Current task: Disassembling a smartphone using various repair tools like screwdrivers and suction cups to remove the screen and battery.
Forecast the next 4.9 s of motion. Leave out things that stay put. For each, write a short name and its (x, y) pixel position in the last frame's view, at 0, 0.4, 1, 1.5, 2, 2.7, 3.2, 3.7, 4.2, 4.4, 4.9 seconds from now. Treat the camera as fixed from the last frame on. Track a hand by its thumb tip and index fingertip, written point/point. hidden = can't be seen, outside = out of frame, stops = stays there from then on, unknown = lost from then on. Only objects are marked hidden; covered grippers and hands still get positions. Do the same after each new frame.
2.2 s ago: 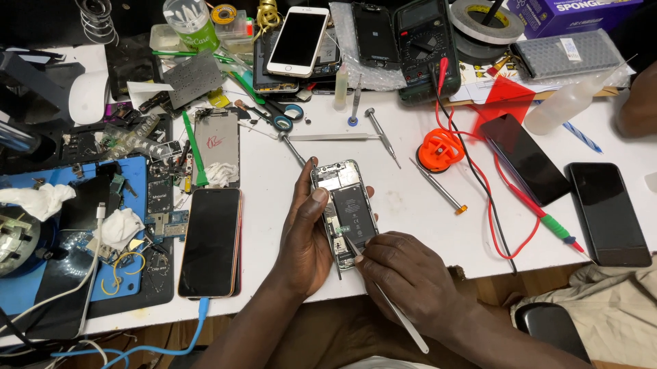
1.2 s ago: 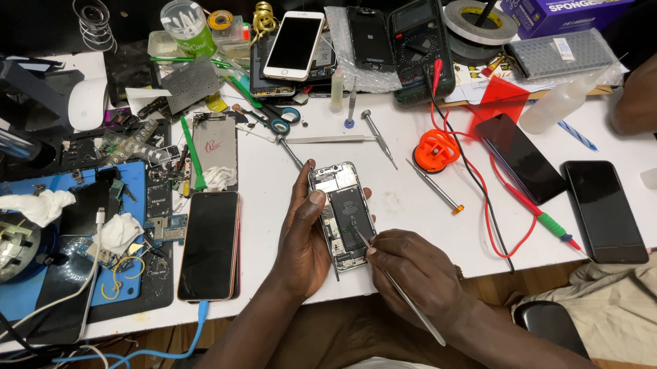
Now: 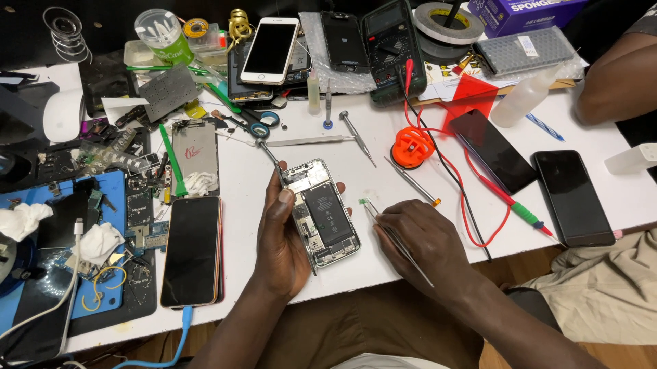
long metal tweezers: (399, 246) (391, 255) (446, 213) (392, 178) (394, 169) stops
orange-capped screwdriver: (414, 182) (414, 182) (414, 182) (428, 184) (444, 187) (413, 169) (343, 219) (346, 220) (341, 223) (337, 226) (336, 229)
left hand: (287, 194)/(287, 160) (288, 193)/(287, 160) (288, 193)/(287, 160) (290, 193)/(288, 161) (292, 195)/(288, 162) (295, 197)/(290, 160) (298, 197)/(293, 160) (298, 195)/(294, 160) (301, 197)/(294, 159) stops
right hand: (375, 228)/(379, 223) (375, 235)/(377, 230) (421, 202)/(421, 199) (404, 195)/(391, 178) (437, 184)/(431, 182) (424, 175)/(422, 167) (350, 227)/(347, 193) (347, 228)/(342, 203) (343, 231)/(333, 206) (331, 237)/(335, 215) (334, 234)/(335, 219)

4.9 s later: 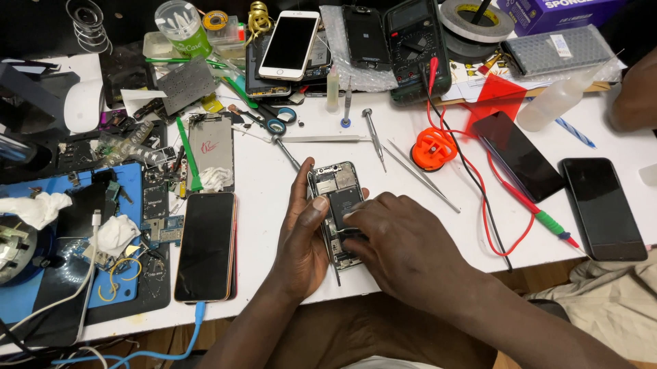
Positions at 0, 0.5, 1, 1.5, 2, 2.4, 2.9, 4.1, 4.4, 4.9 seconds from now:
long metal tweezers: (422, 176) (422, 176) (422, 176) (422, 176) (422, 176) (422, 176) (422, 176) (447, 188) (488, 182) (397, 273)
orange-capped screwdriver: (352, 232) (352, 231) (369, 229) (432, 189) (422, 178) (428, 180) (436, 184) (440, 191) stops
left hand: (321, 200)/(310, 157) (317, 197)/(310, 158) (314, 196)/(309, 159) (303, 193)/(295, 157) (309, 194)/(301, 158) (310, 195)/(302, 158) (311, 196)/(301, 159) (311, 198)/(304, 159) (311, 199)/(307, 159) (302, 193)/(309, 164)
right hand: (350, 237)/(352, 222) (351, 239)/(355, 222) (356, 239)/(370, 198) (415, 199)/(427, 186) (404, 185)/(403, 182) (408, 183)/(411, 180) (417, 184)/(426, 173) (452, 178)/(463, 183) (518, 162)/(517, 166) (381, 267)/(380, 264)

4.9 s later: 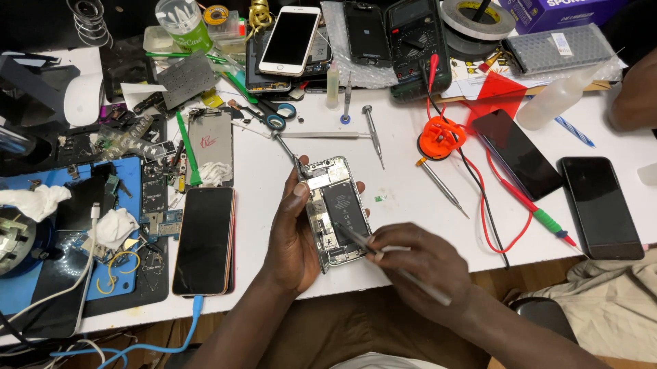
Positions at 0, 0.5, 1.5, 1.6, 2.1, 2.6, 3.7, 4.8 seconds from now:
long metal tweezers: (394, 264) (384, 278) (439, 225) (442, 218) (436, 216) (473, 235) (358, 230) (356, 230)
tiny silver bracket: hidden hidden (384, 171) (391, 171) (385, 182) (389, 188) stops
left hand: (302, 187)/(310, 159) (302, 187)/(311, 159) (305, 190)/(310, 156) (305, 190)/(310, 156) (306, 189)/(308, 156) (308, 190)/(311, 156) (331, 206)/(323, 154) (330, 203)/(325, 152)
right hand: (380, 262)/(379, 258) (362, 275)/(366, 273) (422, 220)/(422, 226) (429, 212)/(426, 218) (425, 214)/(422, 219) (457, 232)/(450, 228) (350, 236)/(338, 230) (347, 234)/(338, 228)

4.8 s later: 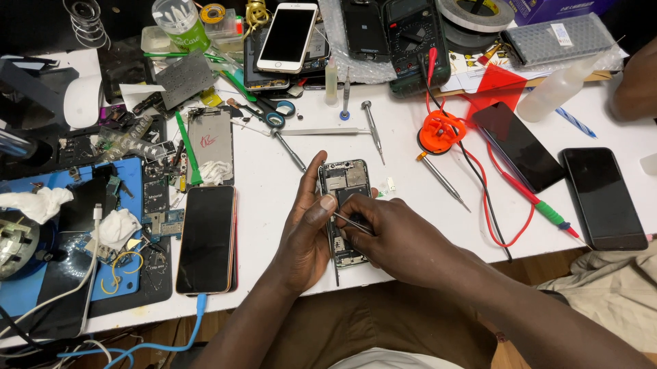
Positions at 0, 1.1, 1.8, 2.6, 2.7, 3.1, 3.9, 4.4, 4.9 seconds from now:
black phone battery: (352, 200) (355, 216) (352, 220) (351, 219) (351, 219) (348, 201) (353, 198) (351, 201) (353, 217)
long metal tweezers: (357, 225) (432, 186) (441, 205) stops
orange-capped screwdriver: (442, 180) (432, 168) (434, 154) (373, 229) (372, 231) (353, 227) (352, 227) (356, 226) (444, 171)
left hand: (330, 199)/(324, 148) (322, 202)/(319, 152) (318, 199)/(321, 159) (319, 197)/(325, 153) (319, 197)/(324, 152) (325, 217)/(313, 149) (339, 221)/(319, 152) (333, 218)/(315, 151) (308, 195)/(316, 156)
right hand: (348, 230)/(339, 225) (438, 205)/(432, 189) (434, 168)/(436, 122) (369, 238)/(362, 237) (364, 240)/(357, 241) (349, 231)/(357, 234) (345, 230)/(368, 237) (358, 235)/(366, 235) (446, 182)/(443, 161)

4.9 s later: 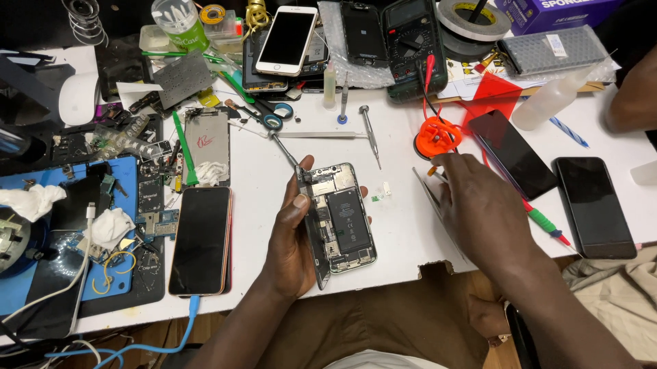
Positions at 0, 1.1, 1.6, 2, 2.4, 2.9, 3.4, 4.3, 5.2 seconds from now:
opened smartphone: (341, 218) (342, 219) (350, 225) (351, 227) (355, 235) (354, 234) (351, 230) (347, 227) (343, 220)
black phone battery: (349, 220) (351, 222) (358, 230) (358, 231) (361, 240) (361, 240) (359, 237) (362, 249) (376, 281)
long metal tweezers: (433, 200) (434, 201) (443, 188) (428, 201) (422, 173) (416, 166) (425, 183) (439, 226) (431, 329)
orange-capped screwdriver: (440, 176) (457, 192) stops
left hand: (305, 198)/(314, 158) (308, 197)/(319, 157) (323, 204)/(329, 158) (327, 209)/(331, 157) (337, 227)/(346, 164) (333, 220)/(346, 167) (330, 213)/(335, 163) (322, 204)/(326, 157) (313, 199)/(317, 155)
right hand: (443, 187)/(440, 167) (437, 193)/(419, 185) (405, 198)/(397, 200) (382, 198)/(376, 196) (387, 183)/(387, 197) (389, 170)/(386, 182) (373, 209)/(378, 202) (375, 246)/(371, 241) (400, 306)/(399, 294)

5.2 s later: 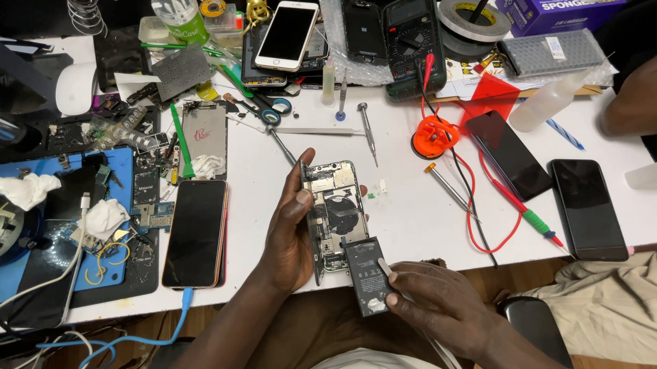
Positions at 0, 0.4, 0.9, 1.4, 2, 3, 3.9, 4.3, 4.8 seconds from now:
black phone battery: (370, 277) (383, 253) (384, 251) (382, 245) (376, 241) stops
long metal tweezers: (421, 323) (430, 304) (431, 301) (425, 298) (418, 293) stops
left hand: (307, 193)/(314, 151) (306, 199)/(307, 148) (293, 196)/(310, 147) (297, 196)/(308, 146) (302, 194)/(310, 148) stops
right hand: (393, 302)/(391, 290) (408, 285)/(407, 263) (406, 278)/(406, 264) (398, 271)/(401, 259) (393, 267)/(397, 259) stops

